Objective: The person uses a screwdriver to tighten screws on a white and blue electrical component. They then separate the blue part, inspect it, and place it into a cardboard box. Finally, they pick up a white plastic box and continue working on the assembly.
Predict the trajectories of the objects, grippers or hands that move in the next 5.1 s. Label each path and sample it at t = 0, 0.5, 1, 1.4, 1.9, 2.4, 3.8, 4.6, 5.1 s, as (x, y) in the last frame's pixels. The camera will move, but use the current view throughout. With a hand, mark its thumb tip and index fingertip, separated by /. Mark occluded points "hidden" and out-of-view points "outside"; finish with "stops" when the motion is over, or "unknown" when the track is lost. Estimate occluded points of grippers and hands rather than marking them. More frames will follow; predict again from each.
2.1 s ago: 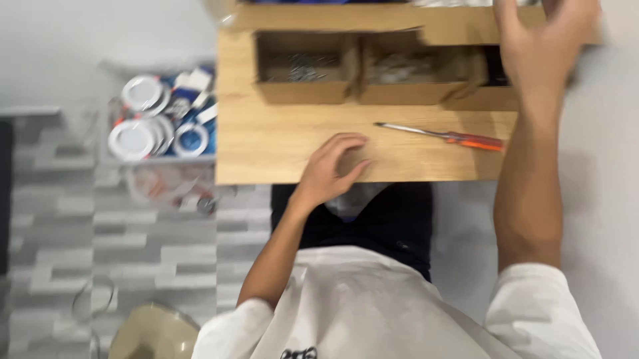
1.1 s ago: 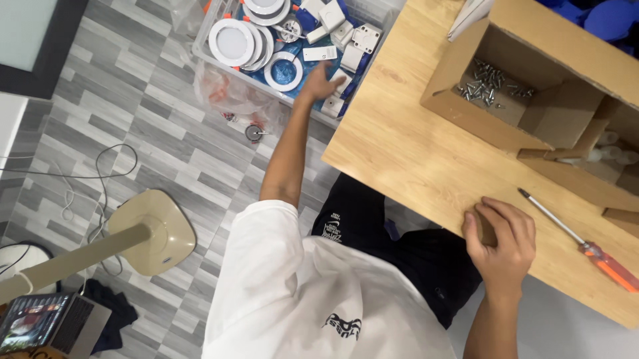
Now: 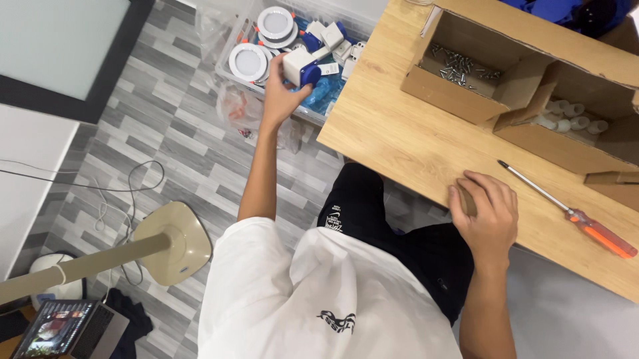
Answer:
white and blue electrical socket: (301, 68) (406, 134) (476, 180) (477, 185) (481, 186) stops
white plastic threaded cap: hidden hidden (465, 169) (468, 174) (474, 173) (472, 173) (473, 174) (472, 174) (483, 175)
left hand: (309, 85)/(291, 55) (407, 162)/(401, 106) (477, 203)/(481, 154) (491, 211)/(483, 163) (474, 185)/(495, 171) (474, 183)/(489, 171) (475, 193)/(468, 178) (476, 192)/(476, 172) (479, 189)/(492, 170)
right hand: (456, 183)/(459, 184) (455, 192)/(466, 185) (446, 203)/(491, 173) (451, 199)/(487, 172) (450, 196)/(491, 170) stops

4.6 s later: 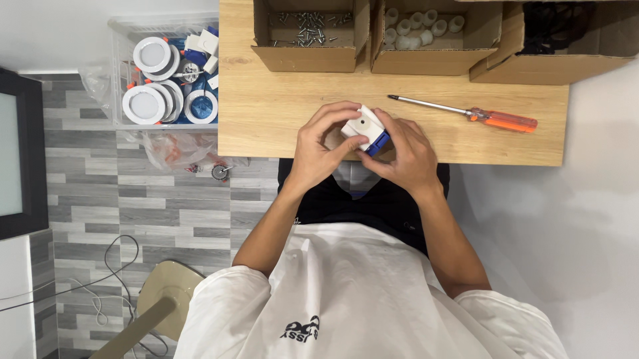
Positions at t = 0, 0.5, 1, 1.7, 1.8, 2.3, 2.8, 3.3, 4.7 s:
orange-handled screwdriver: (466, 113) (466, 113) (466, 113) (466, 113) (466, 113) (466, 113) (480, 129) (465, 169) (456, 169)
left hand: (368, 139)/(358, 120) (366, 135)/(366, 113) (375, 117)/(376, 96) (413, 56)/(401, 49) (401, 78)/(396, 72) (388, 159)/(384, 125) (386, 155)/(375, 115) stops
right hand: (359, 149)/(378, 111) (359, 150)/(379, 111) (359, 150)/(379, 110) (358, 147)/(379, 111) (358, 148)/(379, 111) (470, 130)/(503, 100) (498, 140)/(519, 133) (504, 177)/(511, 171) (505, 167)/(483, 176)

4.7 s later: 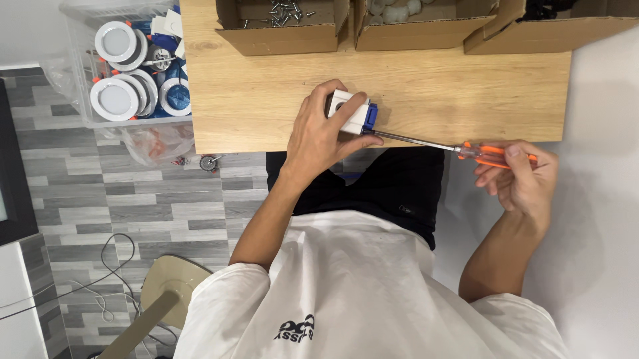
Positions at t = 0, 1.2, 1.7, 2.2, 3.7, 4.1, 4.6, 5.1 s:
left hand: (382, 141)/(363, 97) (383, 138)/(362, 94) (383, 137)/(363, 94) (382, 138)/(363, 93) (361, 134)/(363, 95) stops
right hand: (508, 144)/(484, 154) (498, 146)/(493, 143) (496, 145)/(482, 139) (481, 162)/(498, 145) (489, 155)/(491, 148) (506, 149)/(485, 146) (484, 170)/(502, 156) (496, 166)/(504, 162)

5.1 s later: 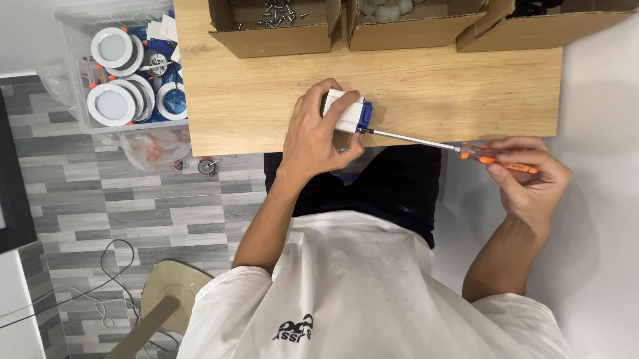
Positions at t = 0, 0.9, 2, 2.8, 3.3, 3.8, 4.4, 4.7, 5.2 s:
orange-handled screwdriver: (456, 149) (452, 150) (470, 154) (472, 139) (479, 134) (456, 147) (451, 148) stops
white and blue electrical socket: (348, 112) (349, 112) (353, 113) (351, 114) (347, 124) stops
left hand: (356, 132)/(356, 94) (357, 132)/(356, 94) (373, 128)/(372, 130) (358, 107)/(344, 74) (369, 150)/(352, 110) (365, 141)/(348, 121) (366, 142)/(360, 117) stops
right hand: (491, 163)/(499, 159) (501, 143)/(489, 148) (512, 166)/(510, 155) (503, 166)/(514, 149) (533, 152)/(526, 140) (512, 156)/(502, 147) (503, 151)/(496, 146) (506, 139)/(474, 154) (477, 162)/(488, 147)

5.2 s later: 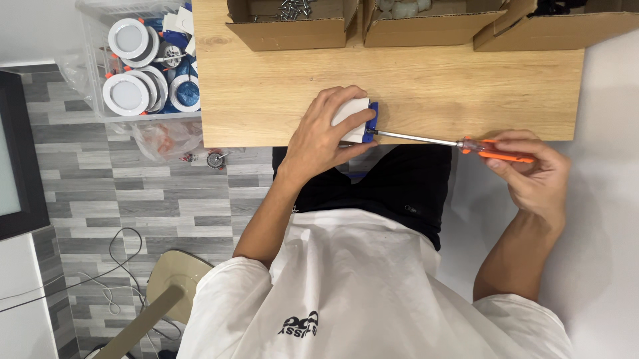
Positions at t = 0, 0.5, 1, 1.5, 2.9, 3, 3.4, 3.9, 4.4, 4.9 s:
left hand: (376, 137)/(371, 113) (375, 137)/(370, 114) (376, 137)/(372, 113) (376, 136)/(371, 112) (366, 130)/(370, 114) stops
right hand: (489, 162)/(500, 147) (498, 153)/(503, 139) (498, 143)/(493, 139) (505, 142)/(492, 144) (502, 147)/(505, 141) (501, 156)/(510, 142) (510, 144)/(500, 138) (493, 160)/(512, 145) (503, 155)/(511, 144) (501, 148)/(501, 144)

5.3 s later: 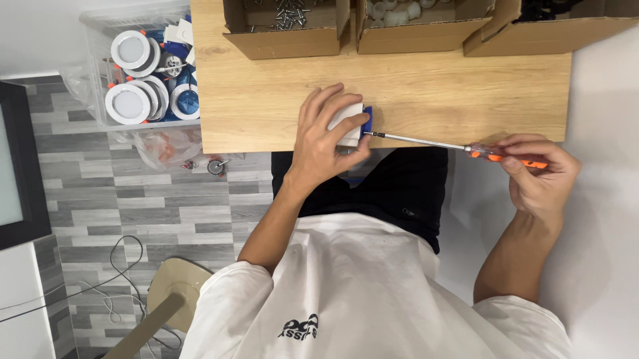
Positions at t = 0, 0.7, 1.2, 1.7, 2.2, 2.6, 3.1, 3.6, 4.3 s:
orange-handled screwdriver: (465, 148) (477, 137) (477, 134) (465, 146) (454, 150) stops
small metal screw: (367, 133) outside hidden hidden hidden hidden hidden hidden hidden
left hand: (368, 132)/(366, 120) (302, 2)/(288, 7) (376, 143)/(363, 104) (372, 135)/(358, 118) (372, 140)/(364, 123) stops
right hand: (505, 158)/(511, 152) (517, 155)/(519, 150) (524, 151)/(524, 144) (515, 159)/(515, 150) (504, 160)/(505, 150) (507, 153)/(503, 144) (507, 153)/(504, 145) (511, 155)/(501, 144) (516, 147)/(501, 145)

